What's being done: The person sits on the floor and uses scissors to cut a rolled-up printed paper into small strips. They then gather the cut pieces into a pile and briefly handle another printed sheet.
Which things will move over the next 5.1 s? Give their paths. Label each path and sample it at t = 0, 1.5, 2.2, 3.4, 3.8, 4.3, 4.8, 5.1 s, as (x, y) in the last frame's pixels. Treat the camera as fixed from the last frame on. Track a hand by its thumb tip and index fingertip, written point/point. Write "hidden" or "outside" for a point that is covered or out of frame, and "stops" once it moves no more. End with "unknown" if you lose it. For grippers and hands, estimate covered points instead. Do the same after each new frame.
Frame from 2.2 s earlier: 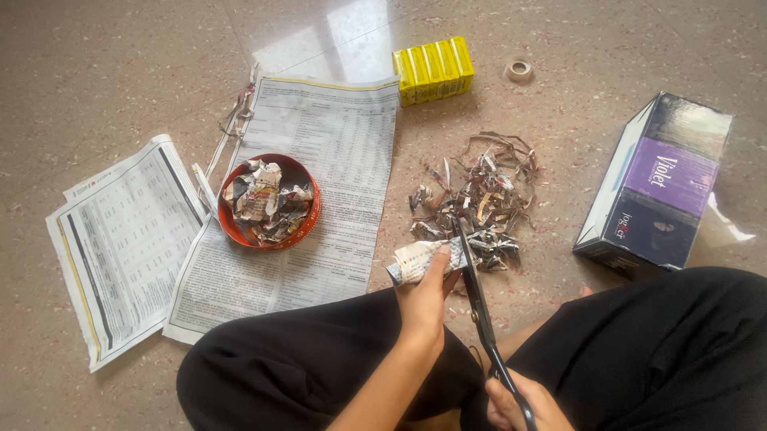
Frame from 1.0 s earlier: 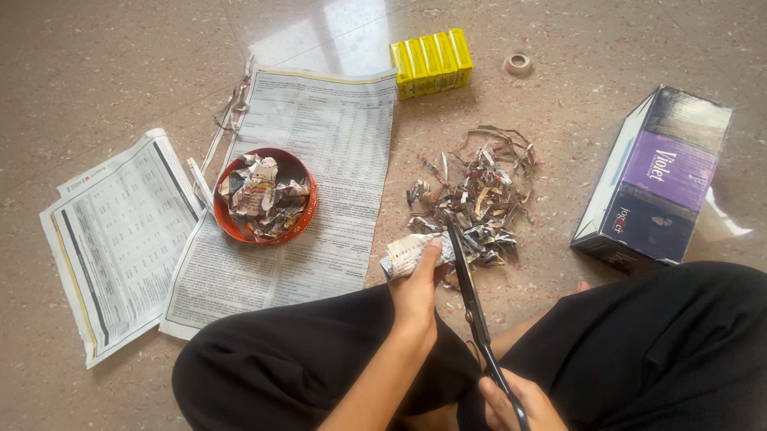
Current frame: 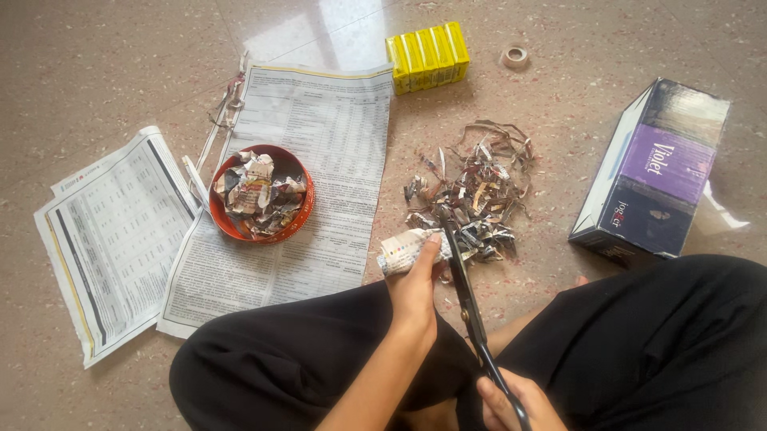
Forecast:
rolled-up newspaper piece: (412, 250) (424, 242) (422, 244) (427, 245) (426, 246) (420, 241) (428, 245) (427, 246)
right hand: (478, 378)/(487, 406) (505, 382)/(477, 380) (504, 383)/(477, 378) (513, 369)/(495, 404) (505, 377)/(507, 410) (509, 405)/(487, 414) (502, 384)/(499, 412) (495, 385)/(499, 412)

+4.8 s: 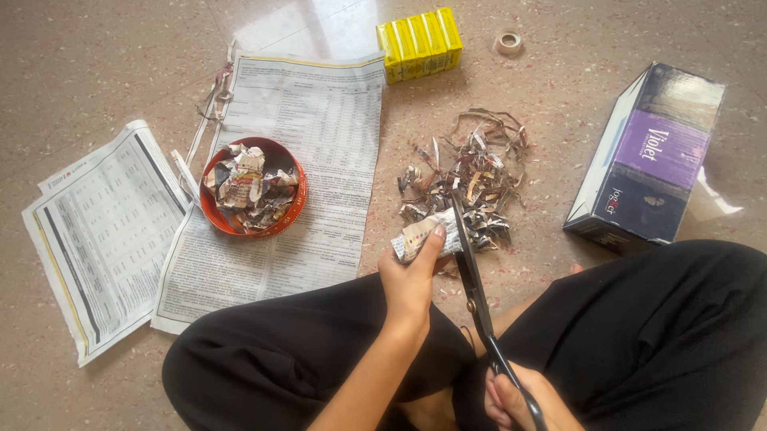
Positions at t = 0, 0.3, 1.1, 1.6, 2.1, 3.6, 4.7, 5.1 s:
right hand: (501, 373)/(498, 400) (494, 374)/(499, 401) (503, 388)/(490, 407) (486, 378)/(501, 410) (513, 377)/(505, 411) (505, 393)/(490, 407) (508, 363)/(514, 397) (512, 392)/(497, 409)

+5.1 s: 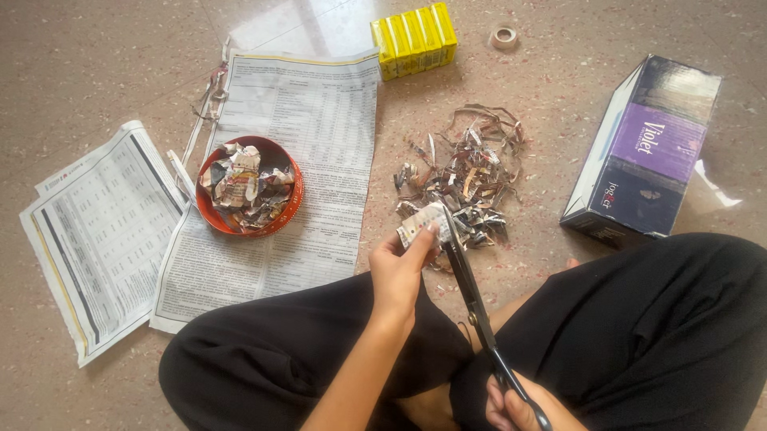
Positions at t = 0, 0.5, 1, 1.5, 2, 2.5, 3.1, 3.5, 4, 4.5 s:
large black scissors: (481, 320) (487, 308) (494, 309) (480, 312) (485, 308) (491, 311) (482, 320) (485, 309) (485, 311) (482, 327)
rolled-up newspaper piece: (423, 226) (436, 235) (431, 230) (430, 227) (435, 232) (430, 231) (429, 224) (439, 236) (436, 236) (422, 224)
left hand: (430, 229)/(433, 224) (446, 237)/(447, 234) (438, 234)/(442, 232) (442, 235)/(444, 232) (445, 239)/(447, 235) (436, 236)/(444, 237) (438, 236)/(440, 231) (447, 241)/(449, 243) (441, 243)/(447, 243) (423, 230)/(435, 230)
right hand: (511, 390)/(496, 407) (503, 371)/(511, 405) (524, 366)/(512, 396) (509, 377)/(499, 400) (502, 370)/(514, 402) (511, 372)/(518, 403) (509, 391)/(501, 409) (503, 370)/(508, 397) (497, 374)/(517, 401) (511, 401)/(502, 414)

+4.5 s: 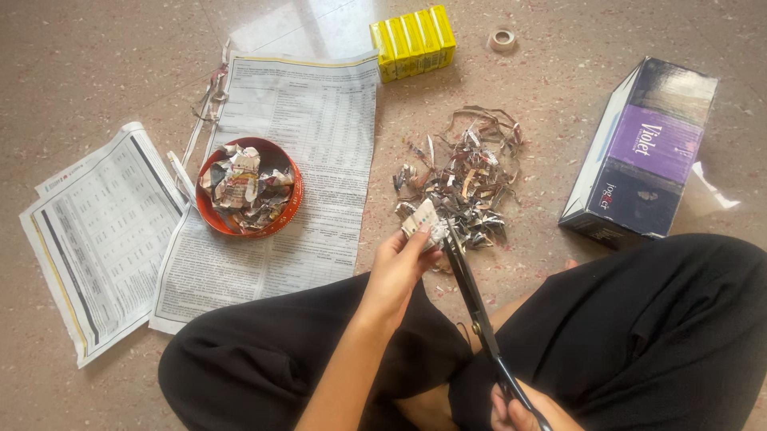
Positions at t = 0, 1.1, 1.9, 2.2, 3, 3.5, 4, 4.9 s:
large black scissors: (483, 327) (485, 309) (484, 314) (484, 313) (484, 325) (484, 316) stops
rolled-up newspaper piece: (423, 224) (447, 236) (447, 232) (449, 231) (438, 222) (452, 229) stops
left hand: (424, 229)/(436, 230) (454, 244)/(454, 247) (449, 241)/(455, 241) (448, 239)/(453, 242) (436, 231)/(442, 230) (451, 238)/(452, 236) (453, 240)/(455, 242) (448, 238)/(450, 233)
right hand: (512, 401)/(502, 414) (496, 373)/(503, 404) (511, 379)/(505, 405) (501, 379)/(513, 411) (511, 400)/(504, 413) (514, 385)/(506, 408) (502, 384)/(507, 409) (520, 393)/(512, 411)

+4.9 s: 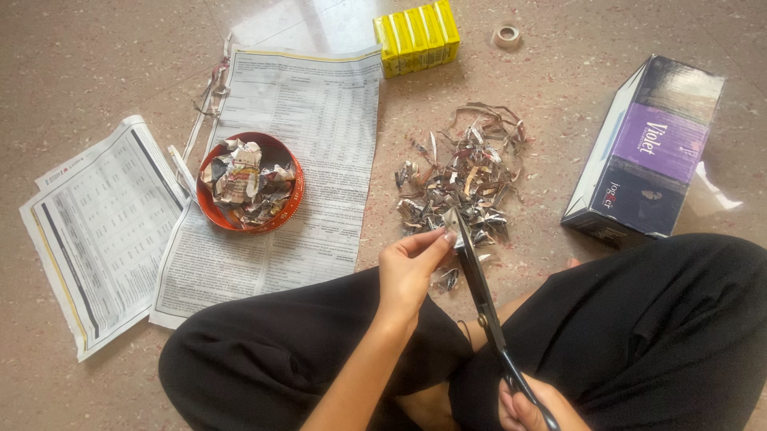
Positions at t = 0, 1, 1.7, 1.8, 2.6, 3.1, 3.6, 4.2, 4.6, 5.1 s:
large black scissors: (489, 320) (486, 319) hidden hidden hidden (708, 210) stops
pile of cut newspaper strips: (464, 182) (464, 182) (459, 193) (457, 192) (463, 199) (467, 199) (471, 201) (483, 201) stops
left hand: (448, 238)/(450, 233) (454, 249)/(457, 251) (445, 252)/(433, 221) (450, 261)/(438, 220) (442, 228)/(438, 210) (451, 227)/(466, 231) (458, 234)/(431, 197) (458, 214)/(455, 206) (474, 220)/(480, 215) (428, 220)/(419, 190)
right hand: (520, 393)/(512, 411) (516, 384)/(516, 410) (565, 346)/(560, 360) (582, 343)/(576, 355) unknown

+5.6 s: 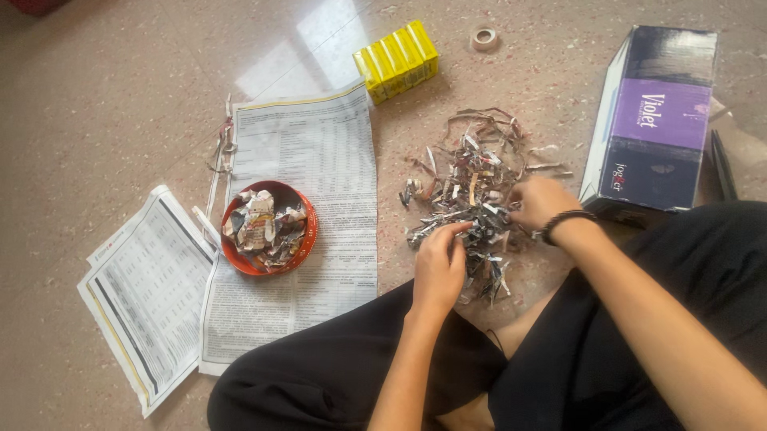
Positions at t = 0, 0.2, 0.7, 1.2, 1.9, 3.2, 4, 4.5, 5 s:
left hand: (461, 239)/(467, 223) (480, 235)/(472, 213) (469, 237)/(464, 234) (434, 222)/(450, 220) (478, 236)/(456, 201) (466, 232)/(476, 240) (444, 231)/(444, 238) (471, 241)/(458, 227) (446, 225)/(451, 232)
right hand: (513, 217)/(511, 204) (495, 226)/(491, 217) (485, 227)/(476, 221) (498, 201)/(494, 198) (493, 218)/(482, 212) (602, 111)/(599, 107) (495, 287)/(478, 274) (469, 240)/(475, 227) (463, 230)/(461, 235)

